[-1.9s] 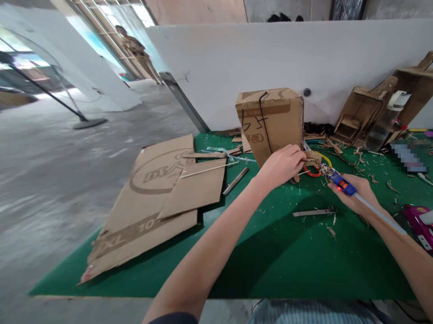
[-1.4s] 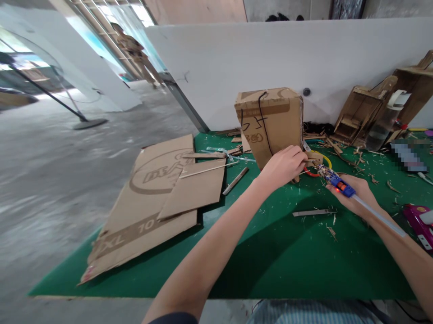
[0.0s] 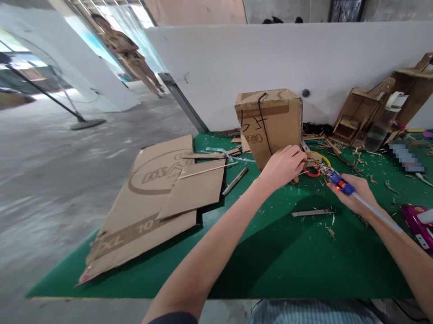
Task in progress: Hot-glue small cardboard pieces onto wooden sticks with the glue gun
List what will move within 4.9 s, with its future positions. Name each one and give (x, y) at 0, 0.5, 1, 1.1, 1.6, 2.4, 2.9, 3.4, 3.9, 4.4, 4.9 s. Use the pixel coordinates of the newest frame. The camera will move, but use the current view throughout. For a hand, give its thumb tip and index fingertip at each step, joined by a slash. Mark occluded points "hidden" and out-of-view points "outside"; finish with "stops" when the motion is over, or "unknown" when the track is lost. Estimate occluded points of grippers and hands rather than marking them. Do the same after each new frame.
blue hot glue gun: (340, 184) (340, 184) (345, 177) (346, 176) (344, 179) (343, 179) (343, 179) (343, 179) (344, 178) stops
left hand: (303, 161)/(302, 162) (297, 162)/(303, 159) (300, 164)/(306, 154) (300, 162)/(305, 152) (304, 163)/(309, 150) (306, 162)/(310, 146) (306, 162)/(309, 147) (306, 161)/(310, 146) (305, 160)/(308, 146) stops

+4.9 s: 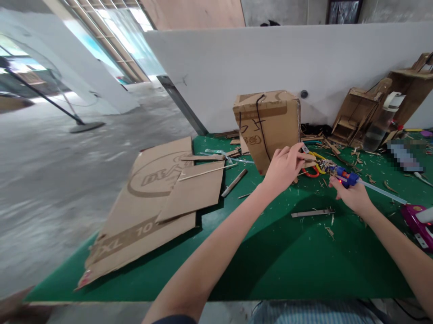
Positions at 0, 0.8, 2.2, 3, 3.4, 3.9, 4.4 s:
blue hot glue gun: (345, 176) (371, 166) (364, 168) (382, 165) (383, 167) (353, 182) (347, 184)
small narrow cardboard piece: (308, 161) (320, 164) (316, 166) stops
small rounded cardboard piece: hidden (341, 179) (341, 179) (347, 179) (339, 165) (314, 149) (314, 151)
left hand: (301, 161)/(304, 145) (314, 162)/(314, 150) (310, 163)/(307, 152) (344, 177)/(343, 175) (330, 166)/(332, 166) (304, 155)/(308, 155) (305, 158)/(310, 158)
right hand: (328, 178)/(331, 185) (361, 157)/(353, 167) (350, 162)/(344, 171) (367, 157)/(357, 166) (368, 158)/(357, 167) (331, 181)/(335, 185) (326, 186)/(339, 193)

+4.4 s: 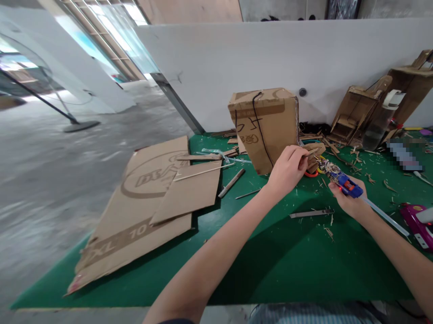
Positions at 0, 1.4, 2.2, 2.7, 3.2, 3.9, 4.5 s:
right hand: (326, 186)/(339, 193) (327, 183)/(339, 193) (330, 179)/(339, 189) (328, 181)/(339, 191) (328, 181)/(339, 192) (328, 181)/(339, 192) (331, 178)/(335, 184)

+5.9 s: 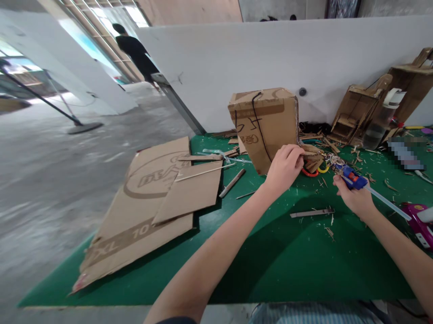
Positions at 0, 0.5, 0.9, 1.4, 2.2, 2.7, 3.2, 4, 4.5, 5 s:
blue hot glue gun: (352, 177) (351, 178) (342, 179) stops
small rounded cardboard piece: (311, 151) (310, 154) (309, 166) stops
left hand: (299, 157)/(304, 156) (300, 155)/(307, 150) (302, 163)/(308, 143) (303, 165)/(308, 144) (303, 166)/(308, 144) (303, 166)/(308, 144) (301, 165)/(306, 143) stops
right hand: (332, 176)/(335, 186) (331, 177)/(334, 185) (326, 180)/(331, 189) stops

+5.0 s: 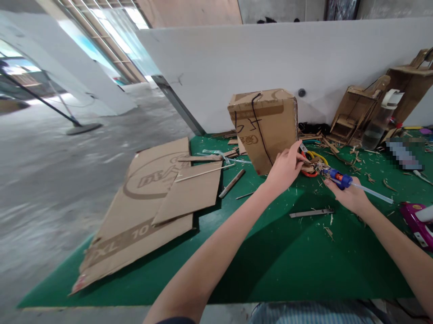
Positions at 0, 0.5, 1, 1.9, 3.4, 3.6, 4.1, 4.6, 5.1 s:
blue hot glue gun: (338, 178) (338, 178) (339, 178) (343, 170) (339, 167) stops
small rounded cardboard piece: (308, 168) (309, 168) (308, 167) (319, 178) (312, 184) stops
cardboard wheel on a wooden stick: hidden hidden hidden hidden (287, 173) (287, 173) (287, 176) (279, 183) (288, 186)
left hand: (299, 163)/(304, 142) (301, 165)/(305, 143) (299, 161)/(302, 140) (311, 175)/(309, 153) (275, 169)/(276, 168) (277, 170)/(278, 167) (286, 183)/(285, 172) (278, 188)/(276, 177) (286, 195)/(287, 176)
right hand: (324, 181)/(337, 192) (323, 181)/(337, 192) (325, 180)/(335, 191) (348, 177)/(350, 170) (349, 172)/(345, 159) (341, 172)/(336, 160) (334, 178)/(325, 167) (336, 178)/(328, 164) (335, 177)/(328, 165)

